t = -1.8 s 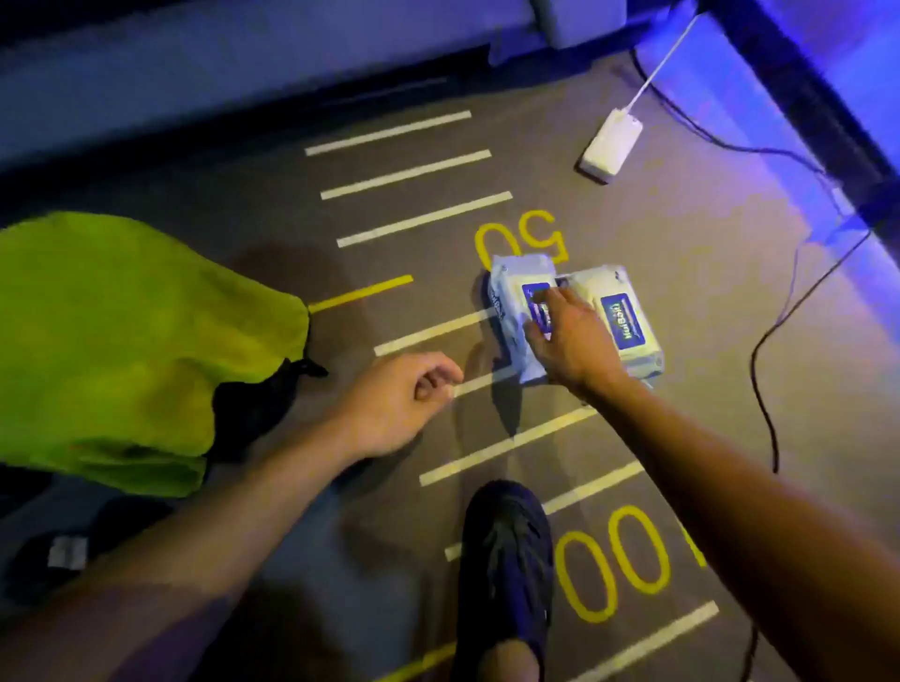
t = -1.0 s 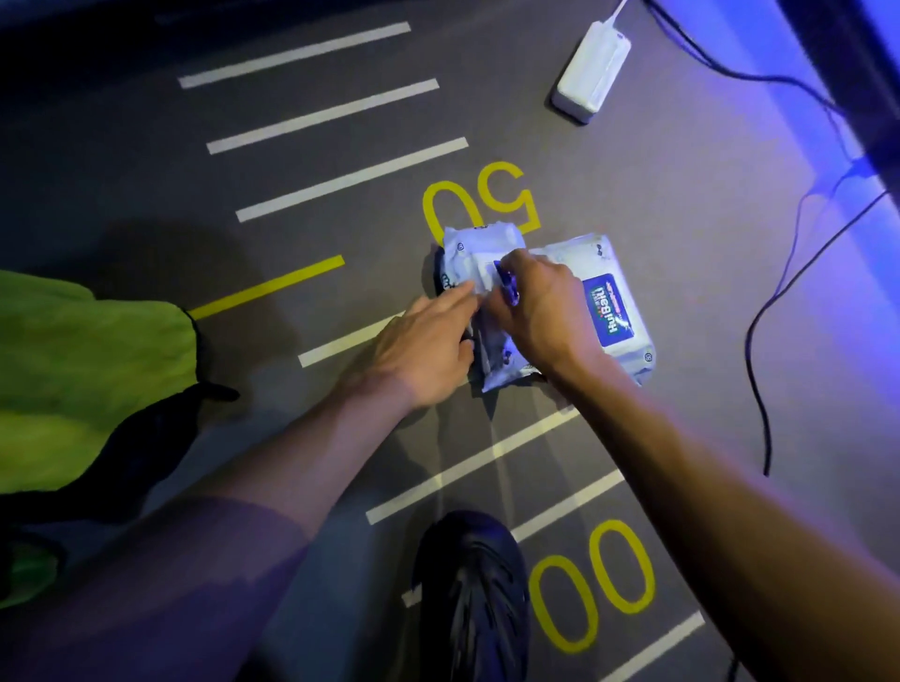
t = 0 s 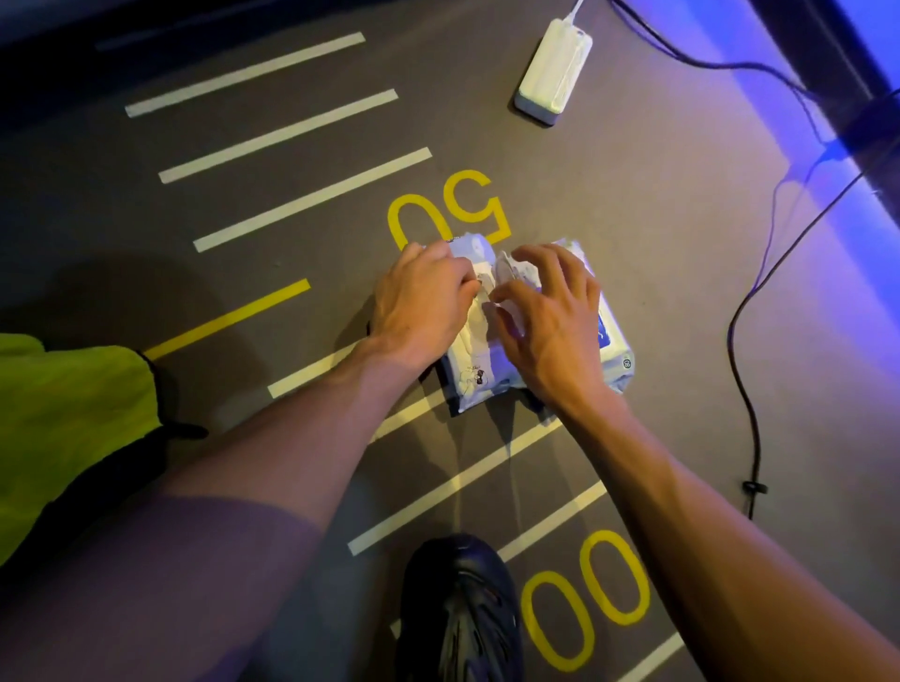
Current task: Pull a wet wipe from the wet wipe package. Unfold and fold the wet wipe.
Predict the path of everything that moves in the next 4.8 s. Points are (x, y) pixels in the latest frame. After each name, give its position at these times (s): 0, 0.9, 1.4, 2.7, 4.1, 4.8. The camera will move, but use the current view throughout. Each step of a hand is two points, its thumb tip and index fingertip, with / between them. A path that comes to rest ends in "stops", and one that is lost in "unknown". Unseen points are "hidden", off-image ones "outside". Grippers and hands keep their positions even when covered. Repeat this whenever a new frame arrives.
pale blue wet wipe package with flip lid: (471, 321) (458, 322) (470, 324) (469, 320) (442, 379) (442, 379)
left hand: (473, 273)/(465, 282) (464, 277)/(461, 287) (458, 282)/(471, 283) (459, 283)/(456, 278) (127, 490)/(139, 557) unknown
right hand: (495, 306)/(501, 300) (473, 315)/(482, 300) (509, 304)/(507, 290) (483, 318)/(492, 298) (284, 436)/(259, 439) unknown

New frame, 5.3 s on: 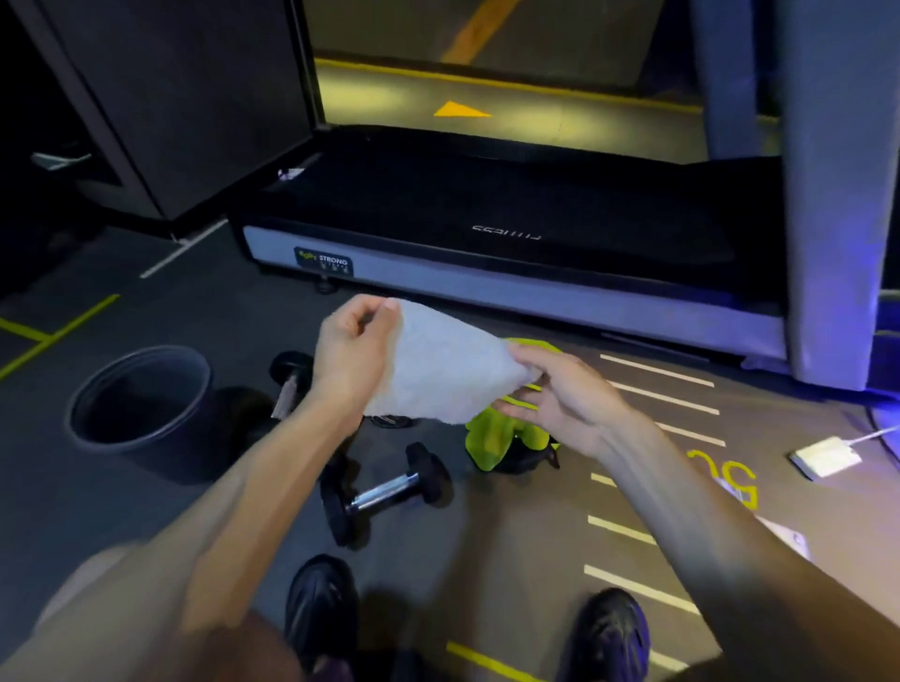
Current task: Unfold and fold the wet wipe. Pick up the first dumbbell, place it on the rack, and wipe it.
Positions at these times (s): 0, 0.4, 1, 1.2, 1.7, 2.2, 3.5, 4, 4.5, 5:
white wet wipe: (443, 364) (437, 368) (461, 366) (471, 361) (466, 341) (470, 329) (508, 348) (478, 404) (460, 448) (457, 454)
left hand: (393, 299)/(407, 315) (379, 312)/(388, 323) (467, 354)/(471, 341) (457, 367)/(477, 329) (459, 336)/(456, 334) (424, 300)/(423, 302) (499, 323)/(499, 338) (399, 427)/(402, 429) (402, 478)/(394, 477) (414, 466)/(401, 483)
right hand: (505, 352)/(499, 355) (491, 337)/(479, 336) (456, 322)/(456, 338) (472, 332)/(477, 338) (494, 310)/(480, 318) (510, 302)/(507, 305) (538, 299)/(514, 304) (482, 393)/(475, 406) (462, 437)/(485, 461) (459, 446)/(481, 464)

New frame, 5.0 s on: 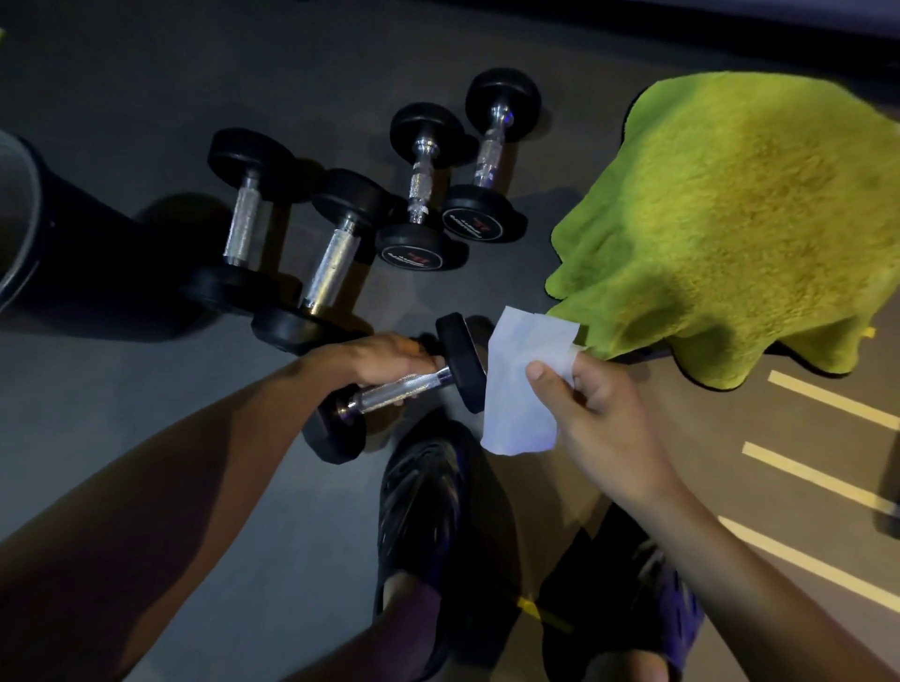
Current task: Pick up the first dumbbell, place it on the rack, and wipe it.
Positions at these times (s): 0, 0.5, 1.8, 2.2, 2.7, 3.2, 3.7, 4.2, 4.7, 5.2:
white wet wipe: (526, 380) (558, 360) outside outside outside outside outside outside outside outside
black dumbbell with chrome handle: (401, 389) (397, 388) (868, 102) (818, 174) outside (877, 12) outside outside outside outside
left hand: (448, 362)/(428, 380) (443, 357)/(429, 390) outside outside outside outside outside outside outside outside
right hand: (531, 363)/(577, 404) (573, 346)/(621, 396) outside outside outside outside outside outside outside (869, 103)/(821, 82)

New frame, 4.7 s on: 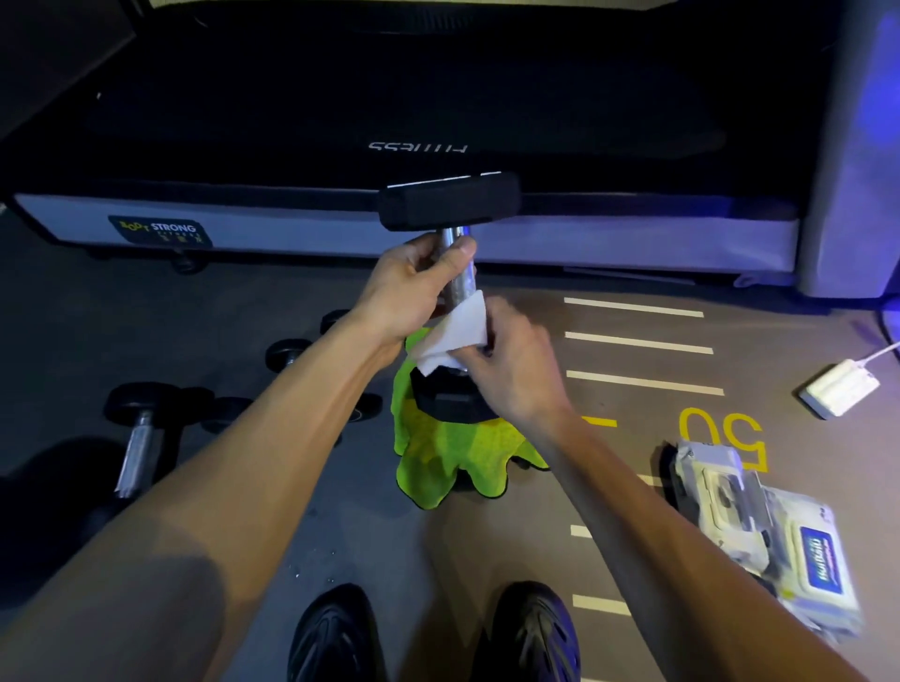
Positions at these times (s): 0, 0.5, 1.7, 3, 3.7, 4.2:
white wet wipe: (457, 332) (464, 347) (483, 336) (447, 321) (434, 316) (422, 276)
black dumbbell with chrome handle: (458, 293) (461, 298) (469, 313) (455, 307) (453, 299) (443, 288)
left hand: (469, 244)/(475, 257) (470, 252)/(475, 262) (478, 267)/(473, 290) (449, 232)/(425, 173) (441, 206)/(425, 162) (418, 201)/(416, 165)
right hand: (450, 344)/(469, 321) (444, 374)/(449, 350) (476, 353)/(481, 342) (438, 295)/(446, 326) (451, 299)/(453, 276) (415, 274)/(433, 260)

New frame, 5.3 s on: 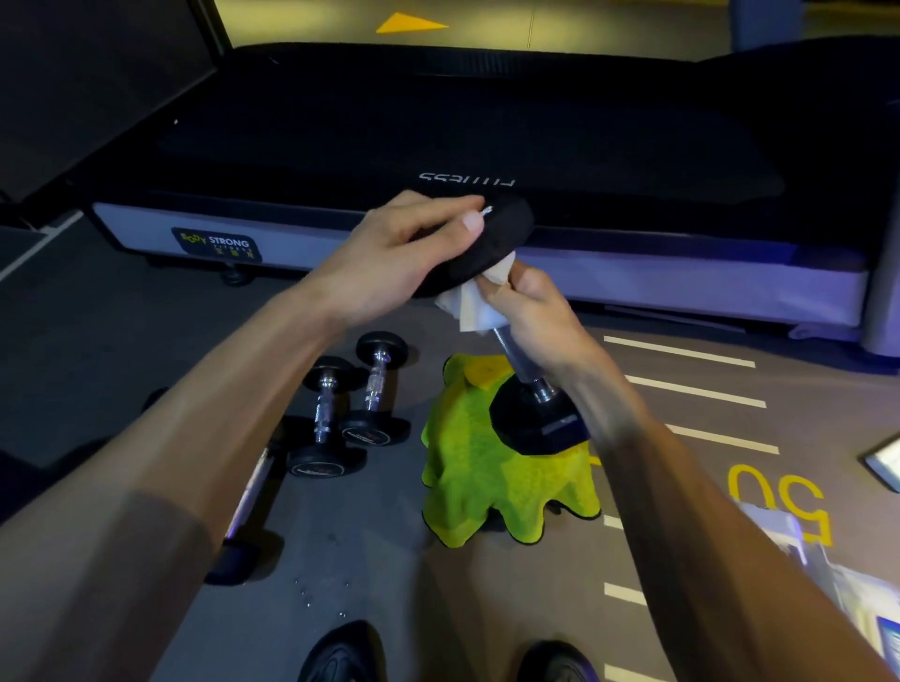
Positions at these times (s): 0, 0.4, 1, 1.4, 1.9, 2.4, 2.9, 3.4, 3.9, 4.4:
white wet wipe: (477, 300) (482, 305) (477, 307) (514, 355) (534, 347) (523, 354) (482, 300) (477, 296) (474, 298) (461, 313)
left hand: (473, 215)/(485, 196) (492, 236)/(490, 214) (476, 230)/(471, 217) (483, 226)/(471, 216) (511, 218)/(491, 211) (501, 210)/(487, 217) (504, 209)/(486, 217) (483, 219)/(471, 222) (493, 202)/(464, 228) (480, 213)/(460, 214)
right hand: (468, 274)/(459, 286) (474, 305)/(479, 263) (472, 292)/(462, 283) (515, 373)/(534, 349) (526, 342)/(545, 371) (523, 351)/(544, 339) (499, 305)/(496, 290) (494, 276)/(481, 303) (481, 308)/(470, 296) (461, 285)/(444, 277)

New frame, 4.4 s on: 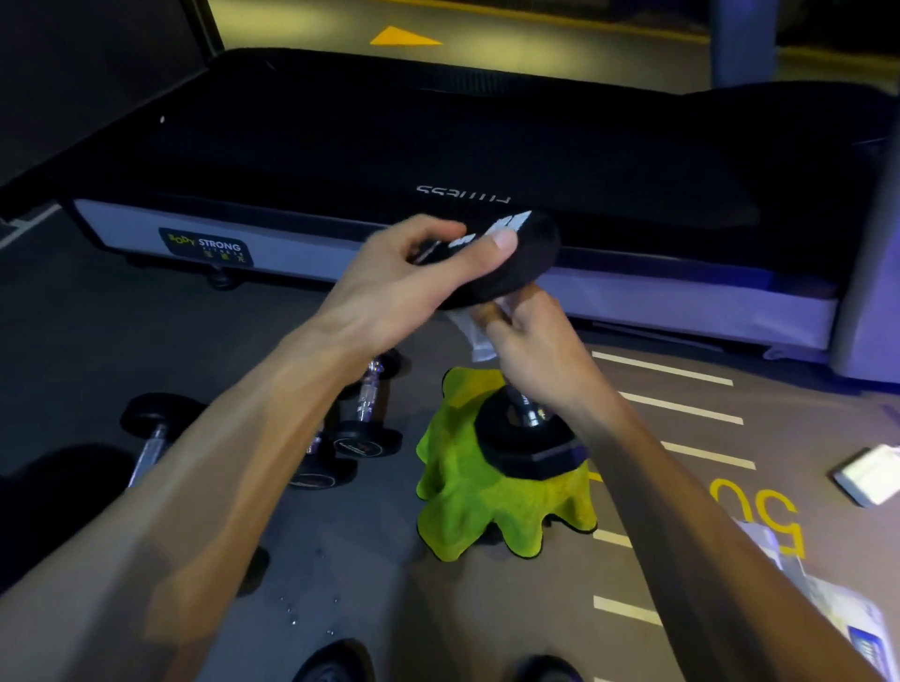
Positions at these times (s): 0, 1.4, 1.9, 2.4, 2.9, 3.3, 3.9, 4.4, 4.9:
white wet wipe: (475, 329) (498, 349) (497, 333) (512, 355) (528, 378) (529, 379) (537, 394) (564, 379) (541, 374)
black dumbbell with chrome handle: (510, 345) (503, 339) (513, 337) (532, 348) (530, 347) (536, 344) (563, 360) (568, 350) (543, 338)
left hand: (513, 236)/(481, 234) (530, 230)/(479, 224) (531, 227)/(503, 229) (574, 251)/(520, 243) (559, 244)/(505, 246) (580, 243)/(516, 248) (614, 300)/(561, 229) (626, 267)/(562, 221) (558, 254)/(532, 231)
right hand: (476, 302)/(459, 294) (480, 350)/(501, 356) (478, 338)/(494, 340) (479, 304)/(483, 302) (522, 351)/(521, 382) (504, 395)/(526, 381) (522, 389)/(524, 390) (532, 385)/(541, 358) (483, 364)/(508, 359)

